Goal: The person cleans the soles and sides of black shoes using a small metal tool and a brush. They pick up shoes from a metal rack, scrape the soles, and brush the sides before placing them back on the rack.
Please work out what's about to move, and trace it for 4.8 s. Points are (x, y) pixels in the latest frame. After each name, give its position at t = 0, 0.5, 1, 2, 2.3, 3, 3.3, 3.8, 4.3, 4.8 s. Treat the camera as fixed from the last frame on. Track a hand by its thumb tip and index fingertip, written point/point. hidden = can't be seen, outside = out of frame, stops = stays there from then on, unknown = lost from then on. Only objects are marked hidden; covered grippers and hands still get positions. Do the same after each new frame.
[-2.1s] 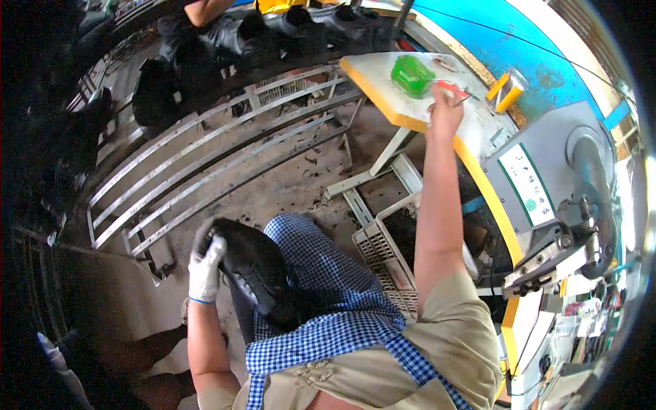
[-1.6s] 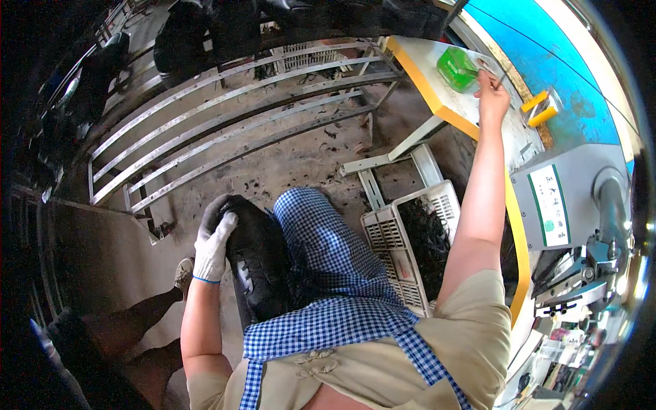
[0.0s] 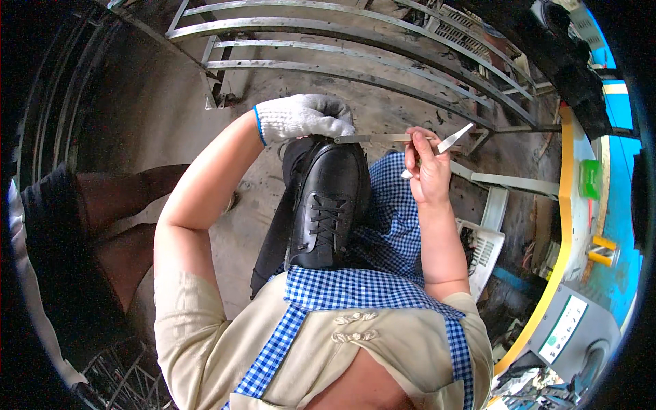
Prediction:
small pointed metal tool with yellow grip: (446, 143) (450, 167) (550, 225) (543, 211) (541, 208) (438, 118) (438, 162) (453, 169) stops
thin flat metal strip: (375, 138) (370, 142) (524, 167) (552, 161) (558, 159) (363, 130) (357, 144) (382, 145) stops
left hand: (349, 133)/(345, 130) (349, 134)/(349, 130) (352, 136)/(334, 124) (338, 129)/(333, 115) (352, 130)/(338, 123) (347, 129)/(345, 124) (347, 131)/(345, 124) (336, 132)/(334, 126) (338, 134)/(335, 131) (340, 130)/(339, 131)
right hand: (419, 134)/(411, 131) (411, 153)/(410, 147) (550, 204)/(544, 187) (600, 208)/(599, 201) (566, 184)/(562, 174) (408, 117)/(398, 115) (399, 151)/(392, 144) (417, 156)/(411, 149) (424, 155)/(418, 147) (426, 156)/(420, 149)

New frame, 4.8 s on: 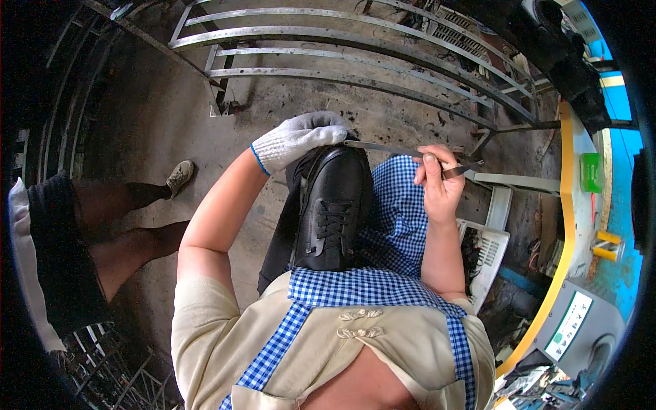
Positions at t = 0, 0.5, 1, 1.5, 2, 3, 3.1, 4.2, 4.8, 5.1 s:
black lace-up shoe: (335, 208) (334, 209) (334, 208) (339, 210) (340, 207) (345, 207) (344, 206) (332, 229) (332, 180) (360, 196)
small pointed metal tool with yellow grip: (455, 171) (458, 175) (450, 185) (589, 264) (544, 231) (365, 147) (363, 145) (409, 154) (424, 186) (431, 203)
thin flat metal strip: (384, 148) (389, 151) (380, 152) (596, 196) hidden hidden hidden hidden hidden hidden
left hand: (341, 135)/(341, 136) (347, 139)/(344, 137) (344, 131)/(342, 131) (330, 131)/(323, 123) (345, 138)/(339, 128) (341, 138)/(342, 129) (341, 137)/(343, 128) (348, 226)/(336, 157) (234, 132)/(267, 115) (251, 168)/(245, 144)
right hand: (426, 158)/(421, 151) (432, 160)/(425, 154) (422, 168)/(419, 160) (595, 230)/(596, 222) (605, 202)/(610, 204) (385, 157)/(372, 148) (386, 153)/(372, 145) (366, 204)/(372, 152) (358, 252)/(417, 180) (366, 238)/(410, 155)

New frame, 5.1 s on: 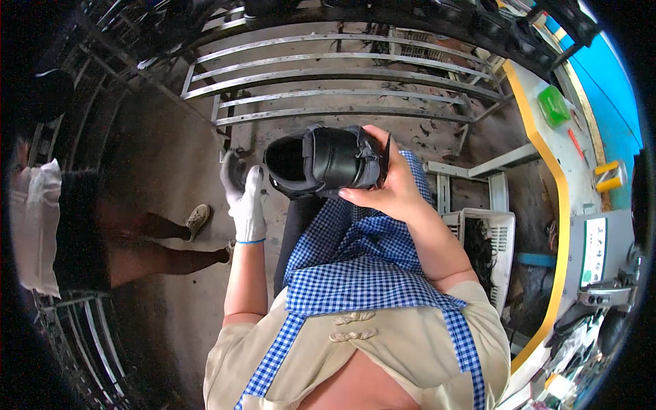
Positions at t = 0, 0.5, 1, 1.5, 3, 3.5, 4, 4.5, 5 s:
black lace-up shoe: (326, 161) (316, 173) (307, 176) (299, 178) (170, 227) (107, 233) hidden hidden hidden
black lace-up shoe: hidden hidden hidden hidden (167, 132) (170, 154) (295, 188) (290, 158) (269, 162)
small pointed metal tool with yellow grip: (385, 159) (383, 173) (370, 169) (352, 194) (159, 79) (194, 88) (285, 113) (357, 146) (349, 139)
left hand: (253, 170)/(248, 157) (337, 200)/(335, 175) (339, 203)/(339, 181) (332, 205)/(333, 180) (200, 246)/(187, 225) (141, 290)/(106, 305) (272, 184)/(280, 167) (265, 159)/(291, 139) (281, 167)/(290, 148)
right hand: (342, 198)/(359, 130) (345, 195)/(344, 142) (345, 170)/(354, 166) (345, 182)/(335, 166) (149, 102)/(153, 66) (159, 121)/(174, 94) (259, 147)/(258, 124) (320, 166)/(305, 123) (313, 152)/(311, 141)

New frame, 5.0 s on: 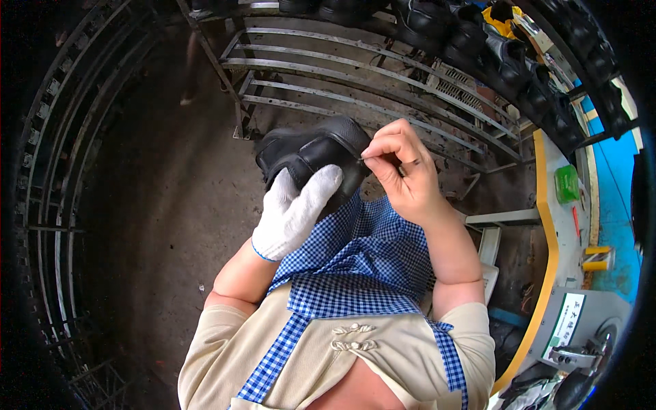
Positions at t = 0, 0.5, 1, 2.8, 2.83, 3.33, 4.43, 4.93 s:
black lace-up shoe: (316, 159) (285, 136) (277, 137) (343, 139) (346, 141) (371, 188) (458, 78) outside
small pointed metal tool with yellow grip: (402, 164) (367, 183) (329, 142) (392, 158) (395, 159) hidden hidden outside
left hand: (329, 169)/(339, 151) (295, 145)/(302, 137) (303, 148)/(300, 136) (366, 232)/(371, 213) (365, 238)/(369, 218) (354, 169)/(329, 124) (301, 33)/(333, 27) (333, 132)/(339, 116)
right hand: (362, 163)/(366, 153) (360, 178)/(358, 145) (344, 185)/(335, 148) (390, 204)/(379, 175) (392, 205)/(378, 180) (406, 207)/(371, 194) (508, 165)/(495, 139) outside

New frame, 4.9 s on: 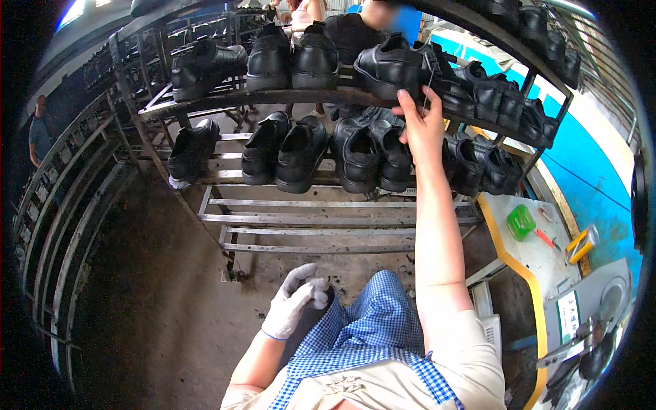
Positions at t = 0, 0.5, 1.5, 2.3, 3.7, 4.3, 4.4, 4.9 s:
black lace-up shoe: (315, 58) (321, 59) (313, 275) (312, 258) (317, 314) (319, 317) (320, 319) (316, 311)
small pointed metal tool with yellow grip: (429, 84) (329, 46) (351, 266) hidden (343, 314) (345, 313) (349, 309) (332, 279)
left hand: (310, 286)/(311, 269) (298, 294)/(302, 281) (306, 288)/(307, 271) (322, 314)/(317, 289) (342, 309)/(335, 277) (346, 310)/(337, 280) (343, 307)/(335, 278) (328, 298)/(312, 267)
right hand: (401, 93)/(418, 88) (318, 51)/(332, 41) (334, 283)/(332, 250) (367, 270)/(337, 273) (362, 293)/(361, 289) (358, 296)/(357, 287) (363, 295)/(358, 284) (355, 287)/(339, 275)

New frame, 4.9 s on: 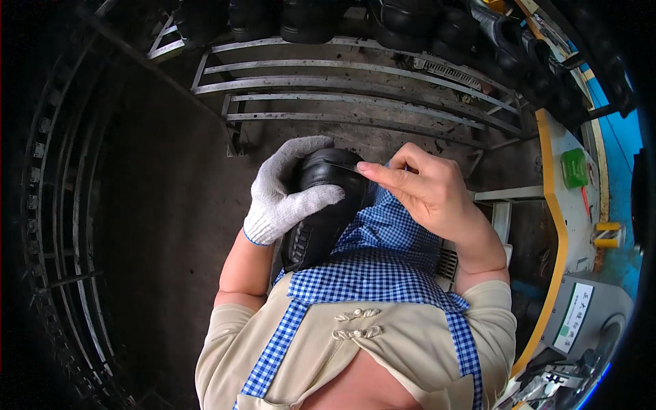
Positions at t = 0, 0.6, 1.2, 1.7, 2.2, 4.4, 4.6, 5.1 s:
black lace-up shoe: (323, 210) (302, 200) (282, 190) (304, 172) (326, 136) hidden hidden hidden
black lace-up shoe: hidden hidden hidden hidden hidden (268, 179) (268, 176) (297, 184)
small pointed metal tool with yellow grip: (351, 168) (360, 170) (422, 185) hidden hidden (310, 175) (313, 193) (333, 185)
right hand: (383, 185)/(361, 165) (401, 186)/(378, 170) (391, 198)/(392, 149) (361, 230)/(374, 152) (437, 196)/(421, 144) (324, 177)/(303, 159) (335, 175)/(310, 167) (323, 164)/(326, 159)

